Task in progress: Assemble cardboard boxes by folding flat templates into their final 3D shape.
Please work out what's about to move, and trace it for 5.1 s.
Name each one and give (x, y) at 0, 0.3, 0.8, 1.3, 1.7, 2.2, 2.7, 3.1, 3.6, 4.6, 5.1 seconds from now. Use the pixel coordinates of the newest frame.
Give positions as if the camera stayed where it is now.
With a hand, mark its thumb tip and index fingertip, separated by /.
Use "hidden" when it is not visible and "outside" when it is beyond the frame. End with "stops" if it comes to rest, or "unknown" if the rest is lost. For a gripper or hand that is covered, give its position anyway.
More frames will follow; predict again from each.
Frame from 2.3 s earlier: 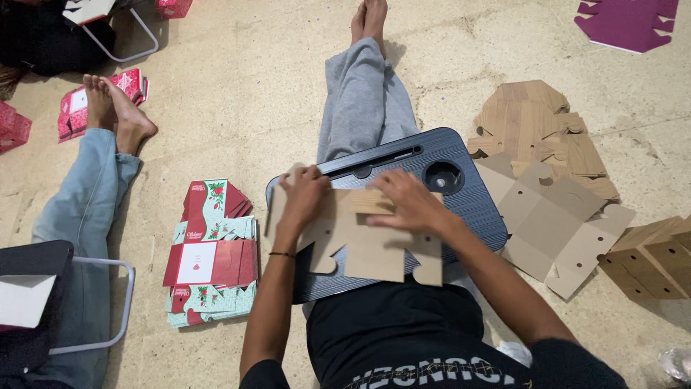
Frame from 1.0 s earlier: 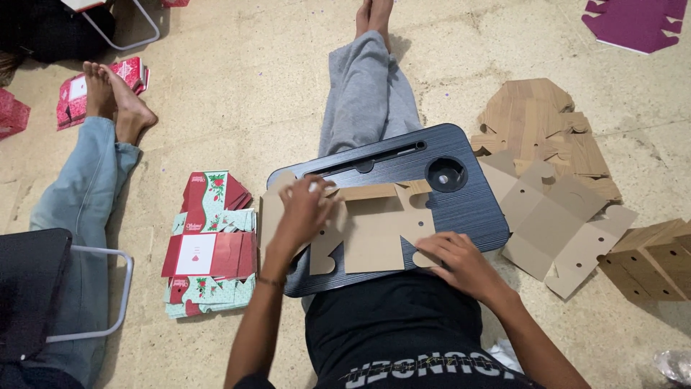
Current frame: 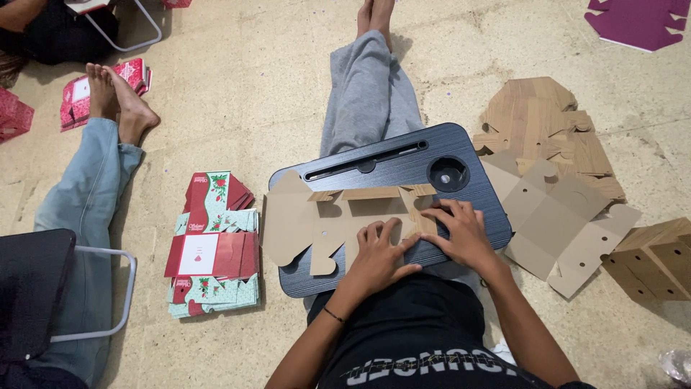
left hand: (421, 267)/(419, 236) (413, 265)/(412, 243) (419, 275)/(414, 239) (376, 270)/(377, 245) (368, 223)/(377, 210) (382, 241)/(382, 233) (388, 266)/(376, 240) (373, 265)/(354, 239) (344, 273)/(335, 245) (369, 272)/(346, 237) (291, 267)/(301, 253)
right hand: (423, 235)/(424, 214) (434, 233)/(428, 212) (417, 237)/(426, 208) (427, 236)/(424, 209) (426, 235)/(418, 212) (396, 243)/(387, 236) (391, 244)/(391, 241) (393, 248)/(393, 237) (386, 249)/(385, 237) (400, 250)/(396, 240) (398, 250)/(395, 242)

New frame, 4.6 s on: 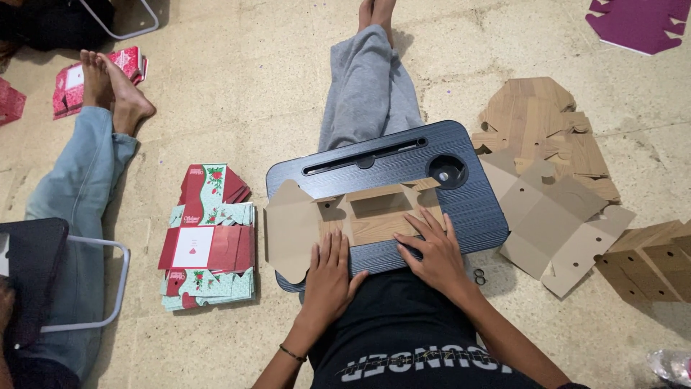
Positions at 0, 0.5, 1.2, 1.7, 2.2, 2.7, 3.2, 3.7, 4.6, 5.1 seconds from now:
wood-grain cardboard box template: (352, 221) (351, 221) (350, 218) (348, 216) (347, 215) (331, 224) (337, 224) stops
left hand: (368, 271)/(345, 236) (289, 265)/(299, 251) (316, 256)/(311, 241) (318, 265)/(301, 235) (270, 245)/(239, 236) (236, 249)/(223, 245) (313, 249)/(318, 233) (337, 253)/(345, 249) (347, 250)/(352, 251) (352, 244)/(356, 245)
right hand: (399, 249)/(395, 239) (397, 249)/(394, 241) (341, 286)/(336, 261) (327, 284)/(327, 242) (330, 282)/(334, 246) (343, 249)/(342, 200) (363, 237)/(361, 237) (351, 243)/(357, 251) (380, 245)/(373, 246) (387, 240)/(387, 224)

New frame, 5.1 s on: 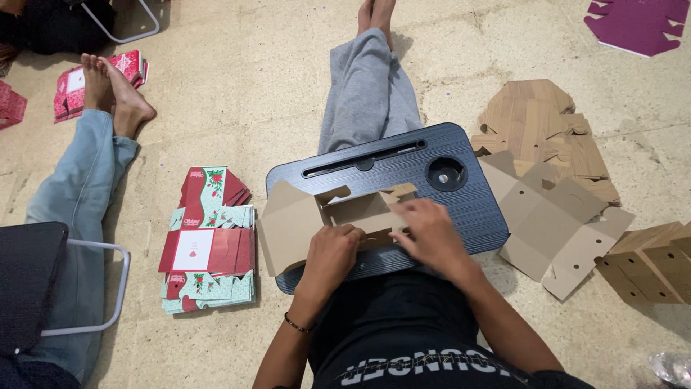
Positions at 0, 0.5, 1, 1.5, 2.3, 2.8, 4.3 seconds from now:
wood-grain cardboard box template: (343, 223) (341, 222) (341, 223) (339, 220) (340, 219) (339, 217) (364, 205)
left hand: (357, 240)/(361, 241) (371, 244)/(375, 250) (371, 245)/(373, 248) (355, 236)/(360, 235) (356, 245)/(355, 242) (353, 246)/(355, 246) (317, 218)/(326, 204)
right hand: (392, 235)/(392, 220) (388, 236)/(384, 234) (384, 236)/(375, 233) (379, 247)/(369, 235) (391, 227)/(381, 226) (393, 230)/(385, 231) (381, 258)/(376, 234)

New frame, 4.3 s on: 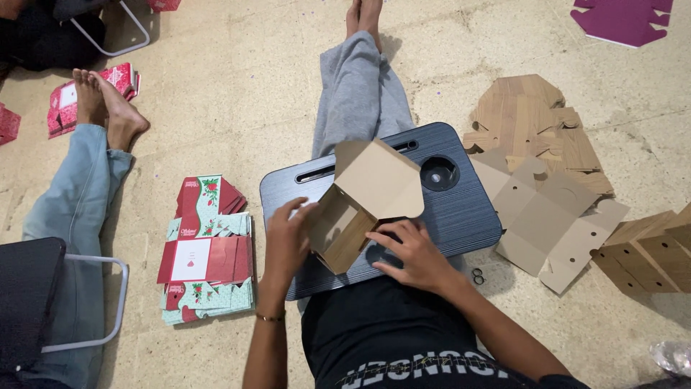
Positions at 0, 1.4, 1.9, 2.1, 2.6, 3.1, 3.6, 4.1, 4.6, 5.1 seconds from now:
wood-grain cardboard box template: (357, 209) (375, 203) (378, 203) (378, 201) (377, 195) (373, 192) (369, 194) (368, 200) (378, 201) (379, 203)
left hand: (311, 224)/(319, 209) (340, 254)/(340, 245) (330, 253)/(329, 240) (329, 245)/(322, 217) (315, 229)/(307, 207) (330, 228)/(322, 224) (316, 246)/(323, 245) (329, 232)/(327, 235) (339, 242)/(341, 239) (343, 239)/(344, 237)
right hand: (376, 261)/(370, 237) (354, 244)/(349, 232) (347, 237)/(354, 239) (345, 226)/(350, 232) (354, 234)/(357, 235) (359, 230)/(355, 231) (354, 216)/(353, 219) (349, 227)/(347, 232) stops

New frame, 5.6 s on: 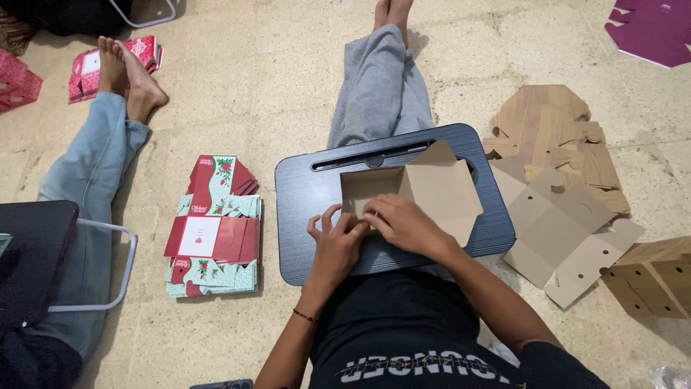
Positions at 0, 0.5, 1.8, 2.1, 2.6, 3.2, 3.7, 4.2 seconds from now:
wood-grain cardboard box template: (404, 194) (401, 190) (401, 190) (400, 185) (400, 180) (405, 170) (397, 182) (395, 189)
left hand: (363, 231)/(367, 230) (363, 228)/(365, 228) (367, 230)/(375, 220) (370, 233)/(379, 221) (387, 244)/(390, 225) (359, 143)/(357, 138) (363, 169)/(362, 177) (359, 186)/(359, 192)
right hand: (368, 222)/(365, 214) (399, 208)/(401, 206) (384, 226)/(375, 214) (391, 234)/(383, 219) (408, 228)/(405, 217) (447, 143)/(443, 137) (432, 163)/(437, 164) (430, 179)/(433, 177)

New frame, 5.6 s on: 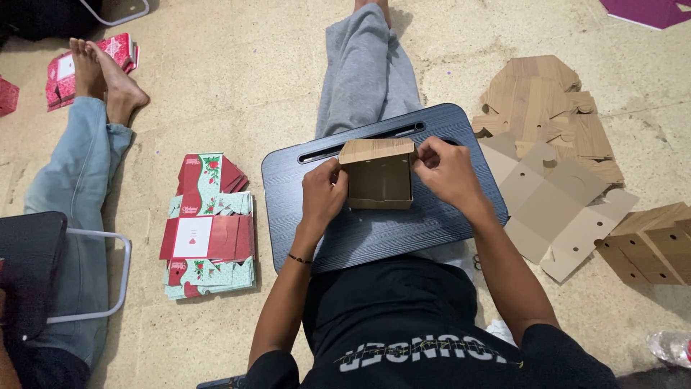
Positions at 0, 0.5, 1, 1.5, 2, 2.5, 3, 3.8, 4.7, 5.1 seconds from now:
wood-grain cardboard box template: (378, 173) (378, 171) (381, 169) (381, 170) (380, 168) (380, 167) (381, 166) (379, 166) (381, 174) (400, 199)
left hand: (339, 170)/(345, 175) (341, 177)/(343, 180) (342, 178)/(344, 182) (348, 177)/(347, 148) (359, 191)/(354, 163) (360, 190)/(346, 165) (358, 191)/(348, 193) (356, 195)/(350, 202) (359, 199)/(345, 171) (371, 216)/(370, 185)
right hand: (415, 161)/(418, 160) (418, 165)/(417, 162) (418, 167)/(418, 166) (407, 175)/(405, 147) (407, 183)/(405, 155) (401, 189)/(407, 154) (404, 194)/(407, 156) (401, 193)/(403, 158) (399, 208)/(417, 157) (421, 251)/(441, 163)

